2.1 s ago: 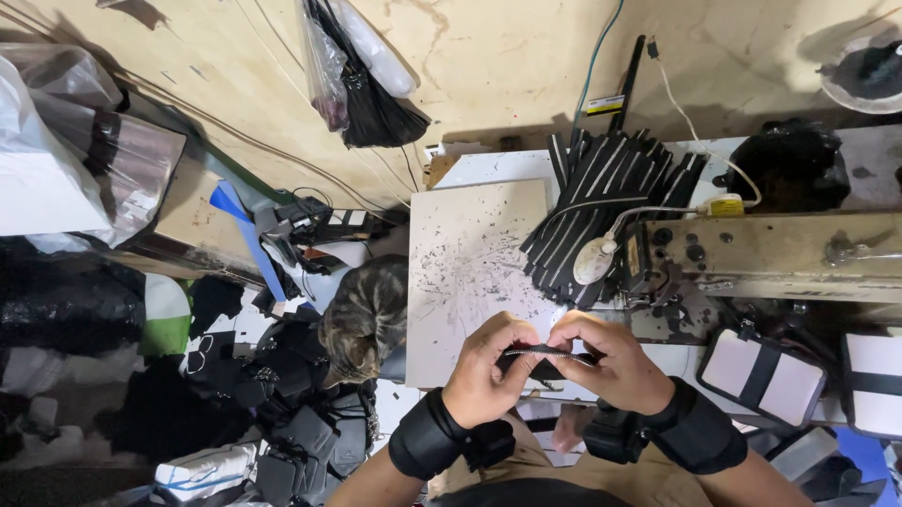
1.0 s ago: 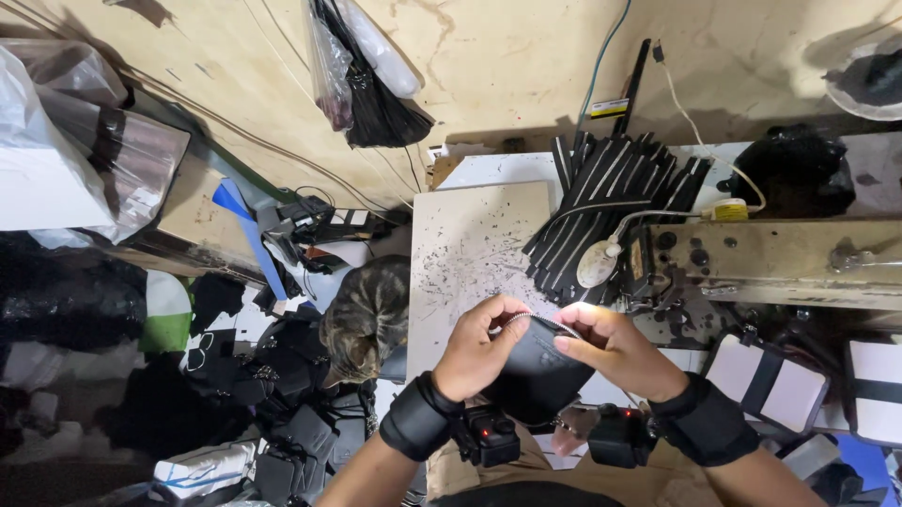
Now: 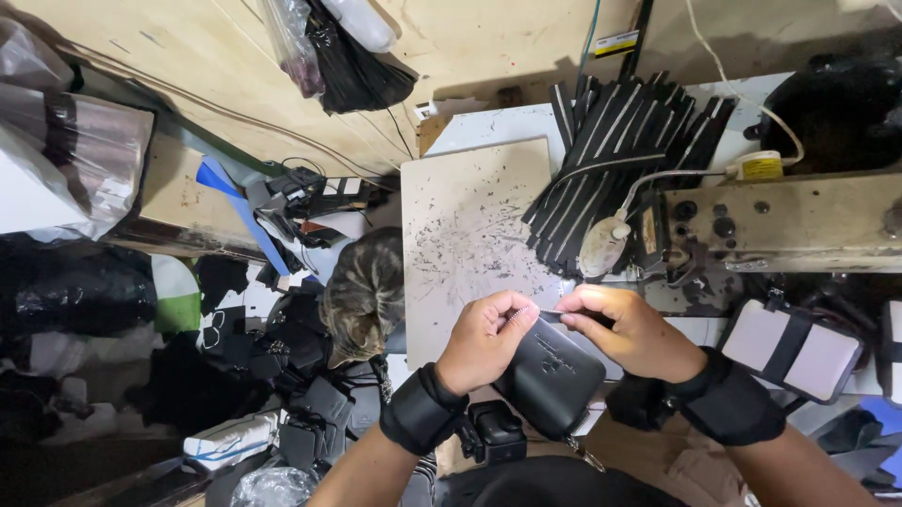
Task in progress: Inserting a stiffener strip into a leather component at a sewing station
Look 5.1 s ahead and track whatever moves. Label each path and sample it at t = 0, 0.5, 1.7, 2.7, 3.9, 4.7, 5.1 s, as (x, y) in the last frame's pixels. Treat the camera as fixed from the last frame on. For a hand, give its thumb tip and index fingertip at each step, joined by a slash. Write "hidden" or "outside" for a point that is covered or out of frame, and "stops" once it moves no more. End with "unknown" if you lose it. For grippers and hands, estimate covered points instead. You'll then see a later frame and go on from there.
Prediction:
black leather zip pouch: (552, 375) (553, 372) (549, 368) (543, 361) stops
left hand: (533, 305)/(540, 314) (533, 307)/(540, 316) (528, 303)/(533, 309) (520, 299)/(525, 305) (511, 298)/(516, 303) stops
right hand: (565, 314)/(560, 320) (563, 320)/(550, 327) (563, 323)/(553, 333) (576, 327)/(560, 330) (586, 331)/(586, 349) (587, 330)/(587, 350) (585, 333)/(580, 340)

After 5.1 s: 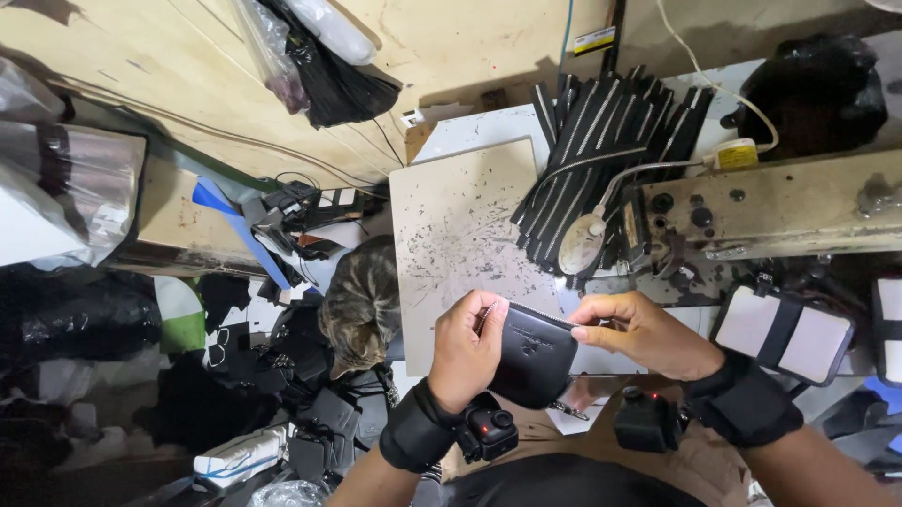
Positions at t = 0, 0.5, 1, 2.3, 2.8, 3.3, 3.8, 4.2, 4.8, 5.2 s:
black leather zip pouch: (534, 356) (537, 360) (539, 362) (539, 339) (548, 346) (559, 355) (564, 363) (560, 371) (557, 385) (558, 383)
left hand: (498, 299)/(505, 308) (509, 303)/(511, 310) (514, 306)/(515, 315) (484, 305)/(492, 312) (489, 309)/(505, 307) (497, 314)/(514, 310) (518, 331)/(516, 338) (518, 338)/(517, 341) (530, 333)/(527, 326) (519, 338)/(518, 336)
right hand: (573, 331)/(568, 339) (549, 329)/(549, 333) (541, 326)/(536, 328) (556, 313)/(545, 315) (562, 311)/(563, 324) (564, 309)/(598, 326) (559, 316)/(596, 328) (553, 332)/(590, 339) (549, 347)/(590, 350) (549, 335)/(588, 348)

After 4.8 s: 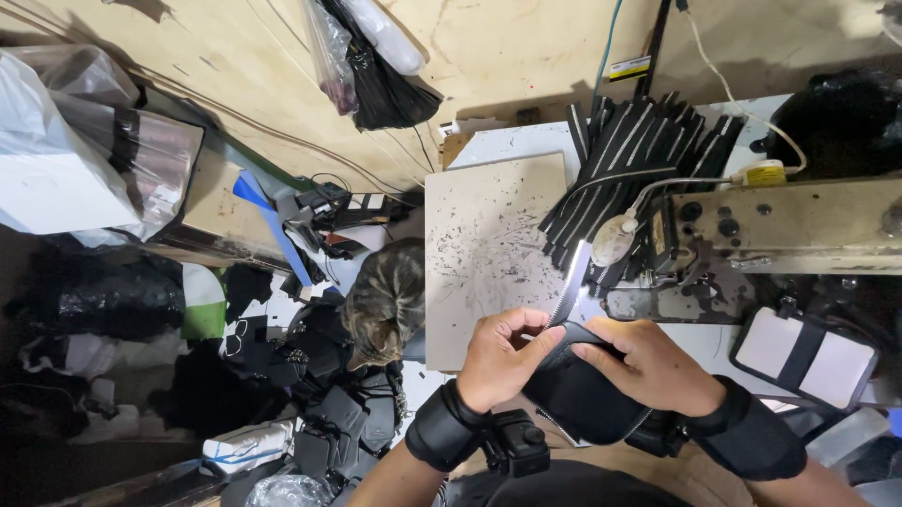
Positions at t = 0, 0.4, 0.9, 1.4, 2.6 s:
black leather zip pouch: (584, 384) (585, 383) (589, 367) (585, 358) (560, 342)
left hand: (561, 331)/(557, 325) (549, 336)/(546, 335) (533, 354)/(529, 352) (530, 338)/(528, 346) (548, 297)/(540, 293)
right hand: (577, 347)/(618, 354) (578, 336)/(616, 351) (590, 323)/(628, 338) (587, 318)/(617, 336) (602, 306)/(601, 312)

